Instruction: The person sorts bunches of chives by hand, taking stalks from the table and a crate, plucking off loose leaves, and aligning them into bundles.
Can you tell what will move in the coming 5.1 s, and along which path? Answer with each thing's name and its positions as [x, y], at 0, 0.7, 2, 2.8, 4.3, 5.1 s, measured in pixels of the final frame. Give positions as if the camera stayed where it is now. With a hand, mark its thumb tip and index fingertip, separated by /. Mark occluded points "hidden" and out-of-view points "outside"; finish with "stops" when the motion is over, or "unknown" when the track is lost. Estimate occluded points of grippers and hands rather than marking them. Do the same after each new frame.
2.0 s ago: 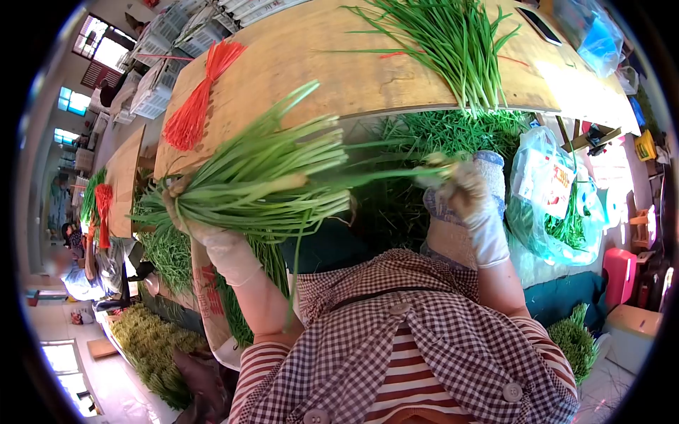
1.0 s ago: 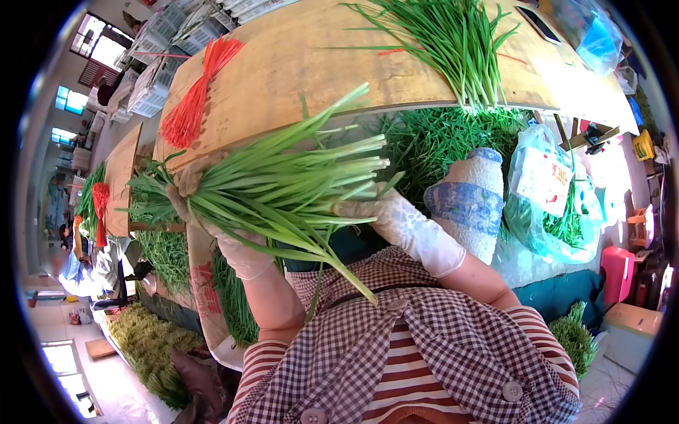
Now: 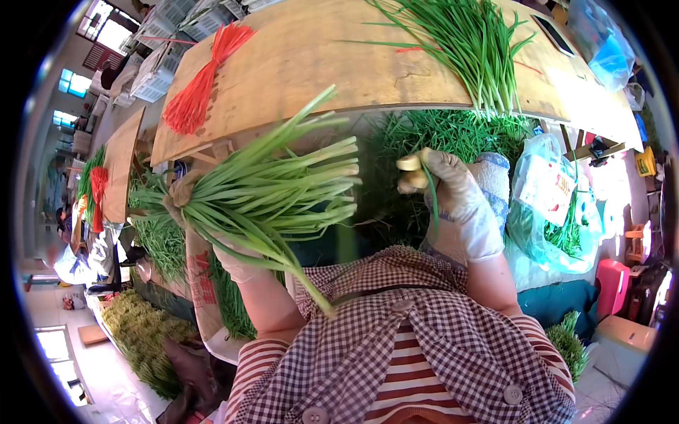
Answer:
bunch of green chives: [260, 196] [273, 198] [258, 199] [252, 201] [240, 222] [225, 233]
left hand: [166, 193]/[176, 198] [179, 194]/[192, 199] [180, 209]/[189, 210] [183, 218]/[192, 218] [190, 244]/[196, 243] [183, 270]/[180, 254]
right hand: [428, 158]/[408, 160] [367, 191]/[355, 194] [397, 181]/[396, 158] [420, 164]/[421, 154] [291, 222]/[281, 209] [287, 277]/[284, 249]

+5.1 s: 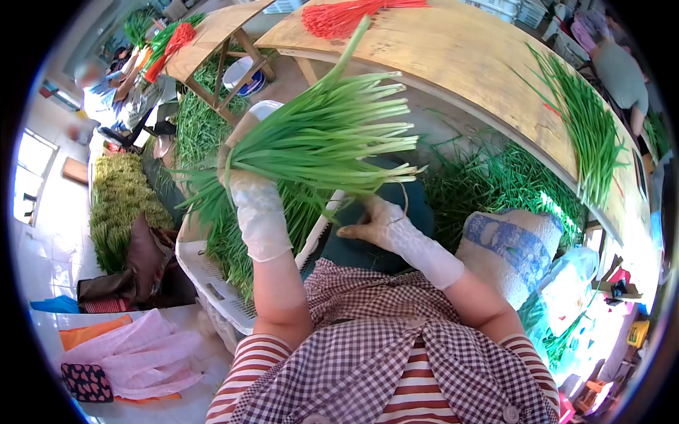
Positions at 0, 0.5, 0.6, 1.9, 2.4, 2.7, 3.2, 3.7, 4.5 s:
bunch of green chives: [302, 143] [309, 107] [312, 105] [379, 122] [373, 128] [375, 130] [356, 123] [346, 131] [386, 129]
left hand: [229, 148]/[239, 130] [249, 118]/[254, 100] [253, 112]/[258, 96] [309, 123]/[335, 110] [297, 110]/[313, 111] [297, 113]/[323, 103] [279, 111]/[291, 105] [264, 115]/[277, 108] [428, 160]/[432, 146]
right hand: [340, 227]/[351, 198] [463, 206]/[466, 198] [466, 199]/[469, 190] [411, 212]/[430, 190] [420, 200]/[406, 207] [403, 233]/[393, 243] [437, 209]/[446, 175] [455, 210]/[451, 202] [469, 190]/[463, 181]

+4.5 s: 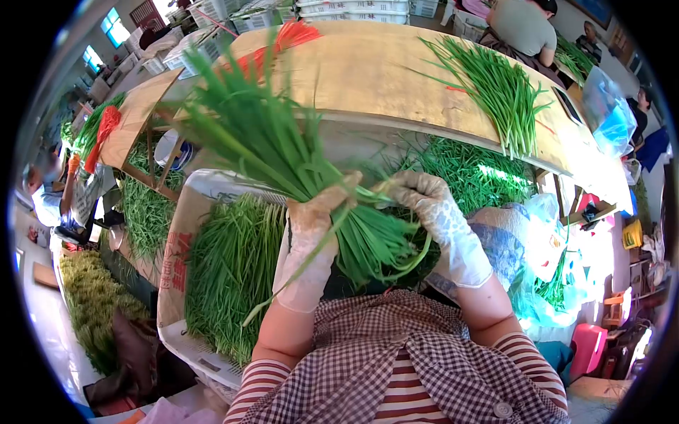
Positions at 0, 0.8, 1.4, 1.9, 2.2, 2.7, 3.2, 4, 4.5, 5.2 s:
bunch of green chives: [297, 170] [325, 218] [295, 176] [303, 182] [303, 184] [312, 182] [291, 177] [301, 183] [303, 188] [287, 180]
single chive stalk: [316, 249] [513, 21] hidden hidden hidden hidden hidden hidden hidden hidden
left hand: [341, 183]/[342, 169] [264, 171]/[278, 166] [212, 175]/[227, 174] [215, 176]/[235, 179] [218, 177]/[234, 180] [229, 175]/[244, 174] [214, 184]/[229, 173] [215, 176]/[231, 179] [225, 166]/[239, 171] [202, 180]/[215, 175]
right hand: [389, 194]/[382, 189] [531, 56]/[533, 53] [422, 191]/[417, 182] [375, 217]/[378, 202] [362, 227]/[366, 214] [380, 209]/[381, 188] [397, 203]/[398, 183] [398, 208]/[392, 199] [374, 228]/[378, 222] [374, 212]/[361, 210]

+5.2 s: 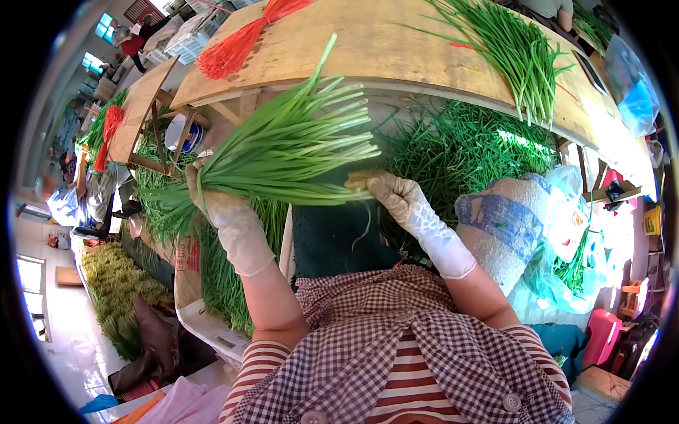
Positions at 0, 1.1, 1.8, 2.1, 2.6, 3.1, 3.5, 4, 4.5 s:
bunch of green chives: [276, 157] [266, 158] [276, 153] [270, 150] [279, 155] [259, 150] [291, 156] [283, 168] [286, 166]
left hand: [190, 168]/[200, 162] [184, 179]/[193, 178] [207, 174]/[214, 159] [201, 175]/[209, 161] [204, 169]/[215, 154] [184, 179]/[198, 160] [204, 169]/[220, 155] [207, 180]/[218, 163] [206, 171]/[224, 154]
right hand: [367, 187]/[354, 184] [432, 153]/[426, 147] [345, 183]/[343, 184] [406, 156]/[401, 154] [372, 195]/[365, 187] [425, 168]/[432, 154] [338, 200]/[329, 193] [366, 183]/[366, 152] [371, 190]/[369, 175]

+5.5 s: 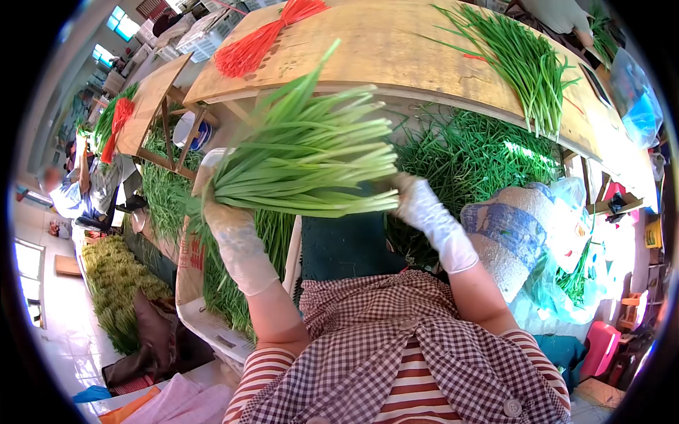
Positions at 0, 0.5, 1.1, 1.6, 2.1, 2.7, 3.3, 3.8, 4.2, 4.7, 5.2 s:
bunch of green chives: [292, 164] [286, 183] [302, 187] [301, 196] [307, 196] [301, 200] [310, 204] [300, 195] [307, 202] [292, 188] [305, 189]
left hand: [210, 175]/[219, 161] [201, 185]/[208, 183] [225, 180]/[231, 181] [227, 174]/[235, 178] [240, 177]/[242, 175] [232, 174]/[239, 177] [236, 177]/[240, 176] [225, 176]/[235, 177] [233, 174]/[242, 181] [219, 177]/[229, 180] [236, 176]/[242, 166]
right hand: [371, 201]/[373, 179] [454, 160]/[455, 157] [401, 166]/[407, 156] [429, 168]/[432, 162] [388, 176]/[386, 163] [411, 173]/[411, 171] [395, 170]/[391, 156] [410, 176]/[405, 170] [375, 203]/[366, 189] [456, 148]/[451, 137] [389, 167]/[385, 168]

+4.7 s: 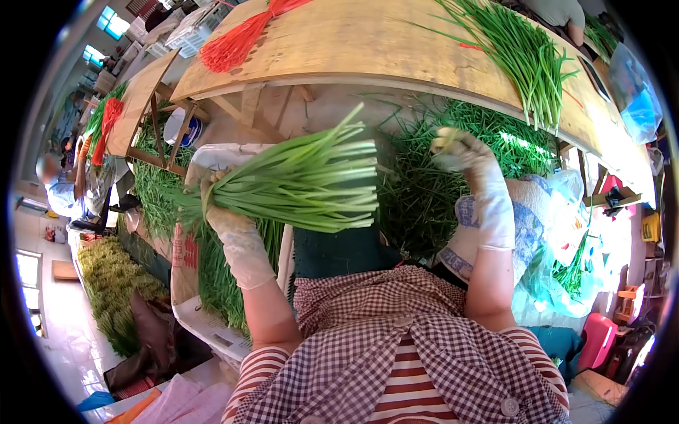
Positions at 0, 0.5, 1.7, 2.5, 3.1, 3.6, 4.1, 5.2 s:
left hand: [205, 178]/[215, 180] [222, 175]/[229, 165] [202, 182]/[205, 174] [203, 181]/[208, 175] [195, 189]/[203, 193] [214, 175]/[222, 180] [200, 181]/[208, 185] [191, 193]/[194, 206]
right hand: [452, 141]/[446, 130] [381, 162]/[377, 162] [391, 175]/[389, 164] [423, 159]/[416, 156] [387, 183]/[384, 177] [356, 197]/[357, 187] [419, 166]/[418, 157] [436, 172]/[438, 159]

